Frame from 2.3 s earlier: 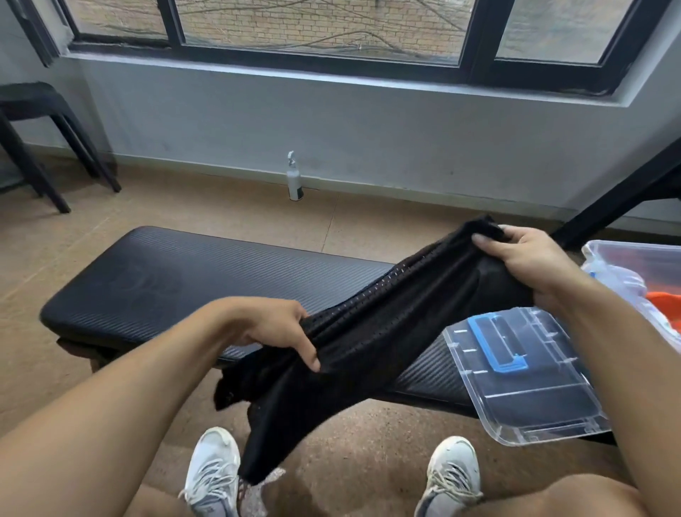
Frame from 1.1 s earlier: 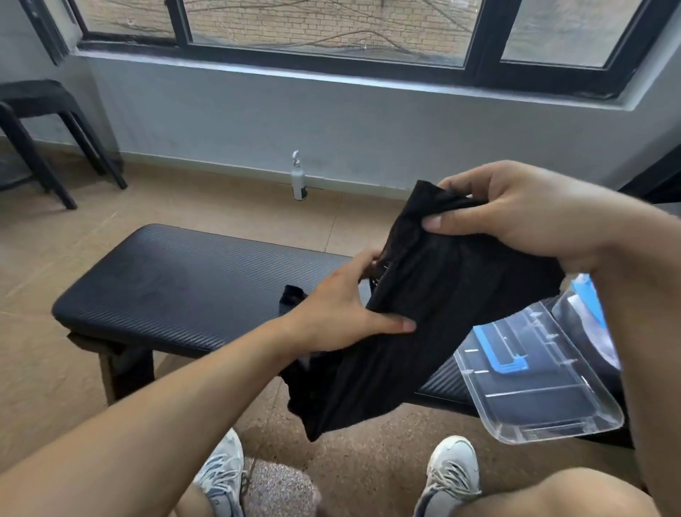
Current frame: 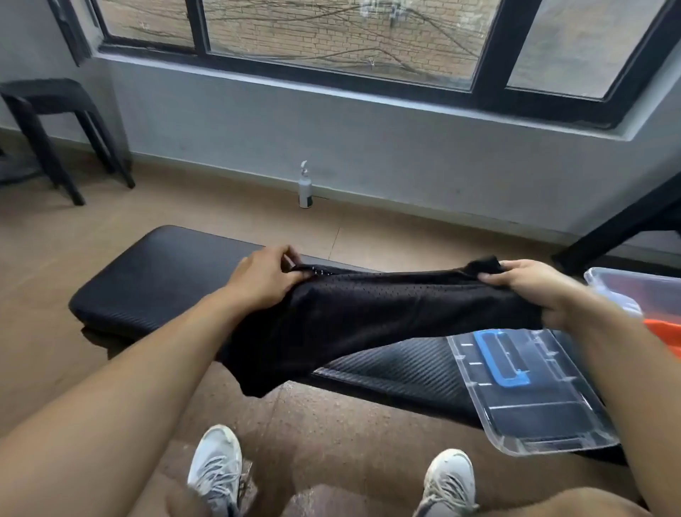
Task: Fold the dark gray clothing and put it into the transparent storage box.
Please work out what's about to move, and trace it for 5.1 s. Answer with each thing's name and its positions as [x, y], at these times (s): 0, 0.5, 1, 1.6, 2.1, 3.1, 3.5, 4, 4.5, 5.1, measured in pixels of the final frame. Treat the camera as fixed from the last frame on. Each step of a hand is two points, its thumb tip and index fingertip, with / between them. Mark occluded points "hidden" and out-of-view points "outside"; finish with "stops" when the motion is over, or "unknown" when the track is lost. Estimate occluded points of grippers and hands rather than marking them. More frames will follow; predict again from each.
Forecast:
dark gray mesh clothing: [378, 312] [394, 337] [400, 328] [409, 326] [415, 330] [410, 334] [410, 334] [409, 331] [404, 338] [342, 327]
left hand: [309, 270]/[298, 269] [308, 308]/[288, 292] [295, 285]/[272, 270] [314, 271]/[299, 255] [333, 284]/[318, 254] [314, 303]/[305, 289] [337, 298]/[322, 260] [354, 285]/[347, 280] [303, 295]/[293, 278] [288, 273]/[282, 282]
right hand: [480, 284]/[472, 281] [497, 296]/[498, 298] [505, 299]/[506, 300] [509, 303]/[510, 301] [505, 308]/[506, 302] [512, 317]/[512, 311] [510, 317]/[511, 309] [512, 317]/[513, 307] [507, 313]/[508, 306] [357, 265]/[357, 266]

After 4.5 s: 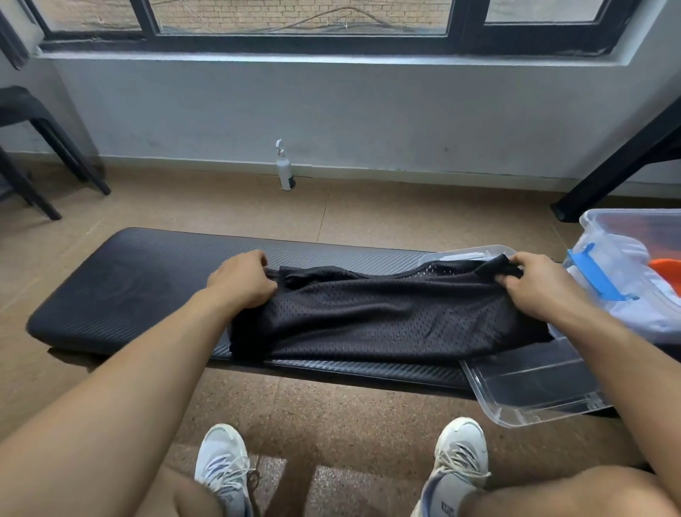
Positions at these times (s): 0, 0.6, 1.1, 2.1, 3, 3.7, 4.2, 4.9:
dark gray mesh clothing: [388, 314] [315, 312] [296, 317] [346, 311] [318, 312] [331, 313] [399, 281] [475, 311]
left hand: [275, 283]/[264, 266] [254, 261]/[250, 272] [261, 281]/[235, 278] [333, 307]/[342, 279] [312, 275]/[294, 279] [320, 312]/[336, 234] [404, 259]/[406, 250] [467, 245]/[451, 247]
right hand: [497, 273]/[498, 266] [321, 244]/[322, 245] [319, 282]/[324, 259] [371, 271]/[365, 252] [313, 333]/[338, 286] [341, 322]/[334, 267] [425, 256]/[429, 232] [478, 274]/[476, 258]

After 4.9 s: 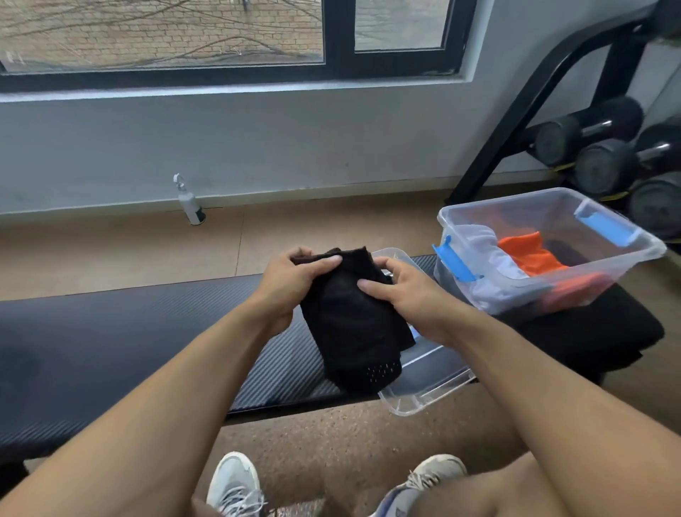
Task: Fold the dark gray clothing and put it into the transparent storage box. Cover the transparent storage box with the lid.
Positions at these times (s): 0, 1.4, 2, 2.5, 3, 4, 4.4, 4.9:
dark gray mesh clothing: [354, 320] [598, 175] [536, 242] [518, 250] [571, 244] stops
clear lid with blue handle: [424, 357] [424, 357] [424, 357] [424, 357] [424, 357] [417, 257] [431, 264] [502, 250]
left hand: [343, 259]/[331, 263] [513, 260]/[489, 210] [534, 264]/[503, 210] [533, 267]/[500, 212] [417, 263]/[413, 224] [418, 239]/[379, 195] [401, 252]/[383, 238] [479, 231]/[460, 217]
right hand: [358, 283]/[357, 268] [617, 143]/[624, 135] [547, 233]/[559, 216] [530, 278]/[509, 234] [433, 288]/[431, 281] [506, 240]/[511, 236] [477, 281]/[513, 211] [588, 218]/[592, 219]

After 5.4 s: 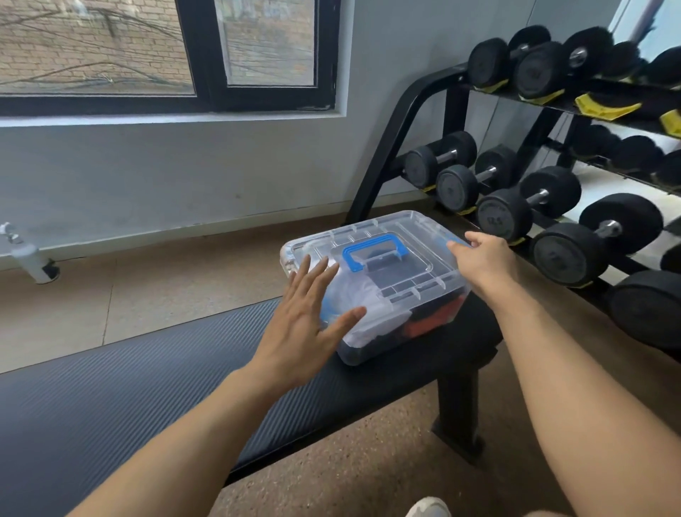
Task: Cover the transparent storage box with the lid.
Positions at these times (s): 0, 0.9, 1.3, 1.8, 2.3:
clear lid with blue handle: [378, 264] [349, 269] [354, 270] [351, 270] [391, 267]
transparent storage box: [388, 301] [355, 320] [347, 320] [349, 321] [384, 311]
left hand: [361, 305]/[338, 257] [280, 280]/[240, 285] [276, 277]/[266, 258] [327, 304]/[264, 251] [366, 323]/[312, 257]
right hand: [450, 239]/[465, 231] [429, 265]/[433, 273] [430, 264]/[435, 265] [432, 260]/[441, 248] [383, 273]/[378, 261]

